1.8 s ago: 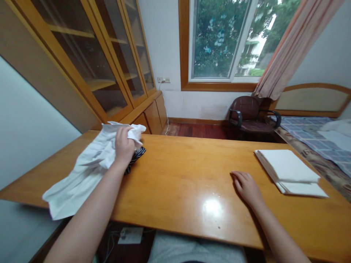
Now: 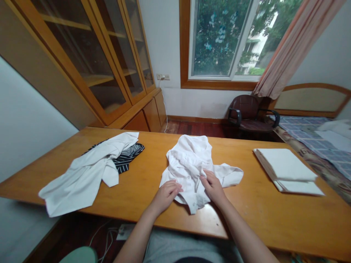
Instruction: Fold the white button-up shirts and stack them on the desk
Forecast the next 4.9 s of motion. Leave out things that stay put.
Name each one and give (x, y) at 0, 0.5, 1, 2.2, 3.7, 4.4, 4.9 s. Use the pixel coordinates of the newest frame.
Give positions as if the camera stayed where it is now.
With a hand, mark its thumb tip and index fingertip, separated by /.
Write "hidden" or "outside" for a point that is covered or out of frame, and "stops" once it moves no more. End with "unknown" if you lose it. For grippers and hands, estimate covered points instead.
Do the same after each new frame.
white button-up shirt: (191, 169) (191, 170) (192, 170) (192, 168) (197, 168) (197, 187) (190, 166)
left hand: (179, 189)/(183, 192) (179, 186)/(181, 189) (177, 185)/(180, 180) (190, 181)/(184, 178) (138, 152)/(136, 150) (195, 166)/(185, 151) (178, 136)/(175, 128)
right hand: (201, 177)/(197, 178) (207, 173)/(206, 180) (206, 173)/(208, 182) (203, 174)/(202, 181) unknown

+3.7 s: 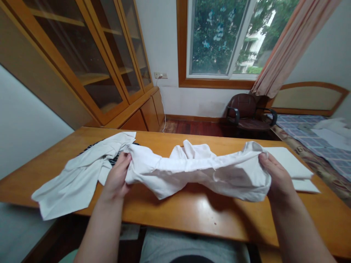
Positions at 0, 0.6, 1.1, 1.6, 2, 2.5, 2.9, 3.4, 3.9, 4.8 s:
white button-up shirt: (195, 169) (195, 189) (187, 168) (186, 193) (187, 191) (180, 186) (182, 186) (190, 190) (188, 190) (193, 189)
left hand: (134, 152)/(133, 150) (193, 167)/(183, 151) (175, 136)/(172, 128) (178, 134)/(173, 127) (171, 168)/(170, 160) (139, 165)/(139, 165) (140, 166)/(139, 167) (180, 199)/(189, 198) (161, 176)/(164, 168) (169, 162)/(171, 162)

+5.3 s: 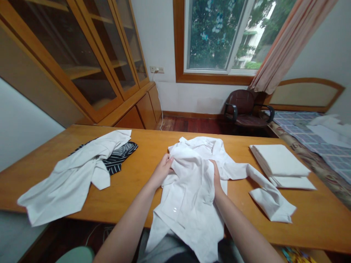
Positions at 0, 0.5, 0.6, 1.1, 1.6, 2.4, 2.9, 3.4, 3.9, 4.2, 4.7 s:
left hand: (175, 158)/(173, 161) (123, 135)/(122, 136) (118, 137)/(116, 136) (168, 160)/(170, 157) (170, 177)/(170, 169) (191, 189)/(190, 184) (174, 165)/(173, 165) (177, 150)/(176, 150) (167, 135)/(169, 137) (178, 145)/(173, 146) (175, 150)/(174, 149)
right hand: (205, 167)/(205, 163) (195, 172)/(192, 169) (193, 174)/(187, 173) (214, 167)/(214, 165) (221, 178)/(220, 175) (203, 175)/(199, 171) (219, 158)/(218, 158) (217, 145)/(221, 143) (221, 144)/(221, 140) (224, 147)/(223, 142) (220, 150)/(222, 145)

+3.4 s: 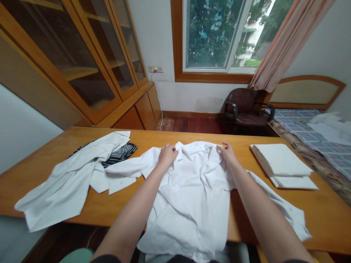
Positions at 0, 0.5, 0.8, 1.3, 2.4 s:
left hand: (176, 151)/(176, 151) (166, 136)/(168, 138) (177, 146)/(173, 147) (174, 151)/(174, 150) (174, 161)/(176, 163)
right hand: (217, 146)/(221, 143) (221, 145)/(221, 140) (224, 147)/(223, 142) (221, 150)/(222, 146) (225, 151)/(227, 145)

